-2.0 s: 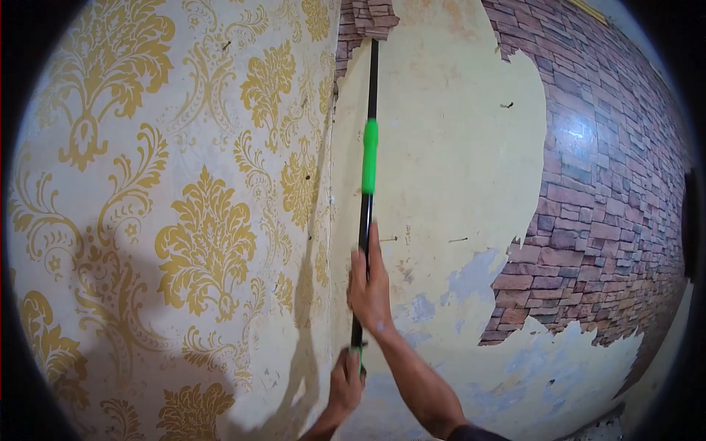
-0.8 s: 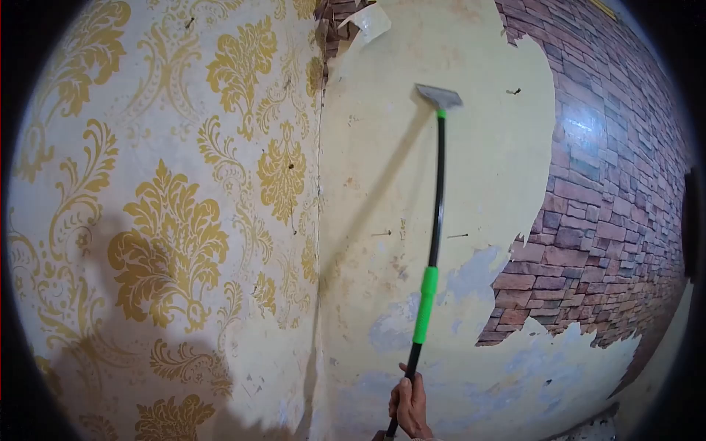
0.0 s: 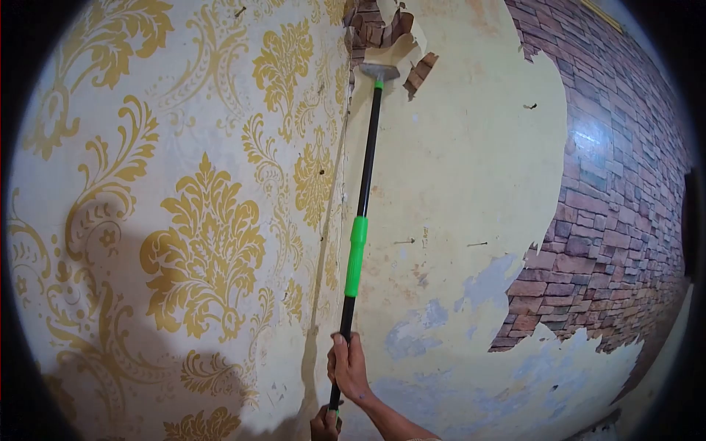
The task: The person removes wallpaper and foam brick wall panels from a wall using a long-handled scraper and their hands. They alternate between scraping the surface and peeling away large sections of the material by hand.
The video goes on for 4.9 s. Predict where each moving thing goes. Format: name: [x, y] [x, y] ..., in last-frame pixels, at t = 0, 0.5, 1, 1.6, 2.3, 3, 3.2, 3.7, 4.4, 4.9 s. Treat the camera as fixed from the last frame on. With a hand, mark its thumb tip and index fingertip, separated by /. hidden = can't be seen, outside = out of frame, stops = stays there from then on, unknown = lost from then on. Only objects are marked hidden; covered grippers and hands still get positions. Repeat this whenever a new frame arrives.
green and black long-handled scraper: [356, 256] [358, 195] [353, 143] [359, 91] [363, 50] [465, 275] [473, 285] [468, 134] outside outside
torn piece of brick-pattern wallpaper: [397, 42] [386, 35] [369, 33] [377, 23] [414, 386] hidden hidden hidden hidden hidden
left hand: [333, 411]/[340, 406] [322, 381]/[336, 379] [325, 334]/[334, 337] [337, 292]/[346, 296] [357, 245]/[371, 254] [432, 423]/[439, 420] [416, 393]/[415, 380] [454, 353]/[452, 336] [465, 133]/[480, 157] [486, 88]/[500, 110]
right hand: [338, 337]/[333, 342] [332, 283]/[326, 291] [333, 223]/[333, 243] [348, 163]/[346, 184] [364, 112]/[360, 131] [458, 354]/[461, 342] [465, 363]/[468, 350] [472, 229]/[477, 198] [454, 50]/[456, 38] [455, 21]/[450, 11]

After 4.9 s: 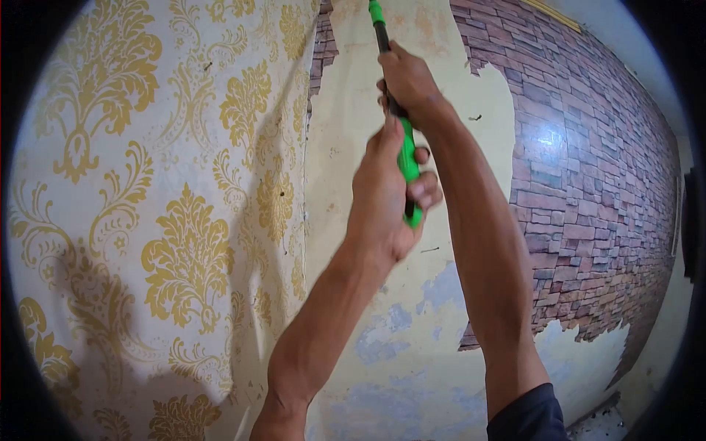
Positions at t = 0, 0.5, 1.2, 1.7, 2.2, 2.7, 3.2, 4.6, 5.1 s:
green and black long-handled scraper: [376, 13] [377, 38] [369, 14] [363, 13] [383, 10] [371, 33] [357, 27] [352, 22] [356, 18]
left hand: [390, 117]/[407, 132] [394, 123]/[410, 130] [385, 87]/[401, 101] [374, 87]/[389, 102] [407, 111]/[391, 115] [392, 166]/[394, 168] [363, 136]/[365, 146] [373, 115]/[371, 125] [383, 139]/[375, 143]
right hand: [382, 56]/[383, 44] [383, 61]/[384, 51] [373, 41]/[372, 45] [368, 46]/[369, 45] [387, 55]/[387, 51] [380, 93]/[386, 81] [356, 73]/[353, 73] [360, 63]/[360, 63] [363, 74]/[370, 65]

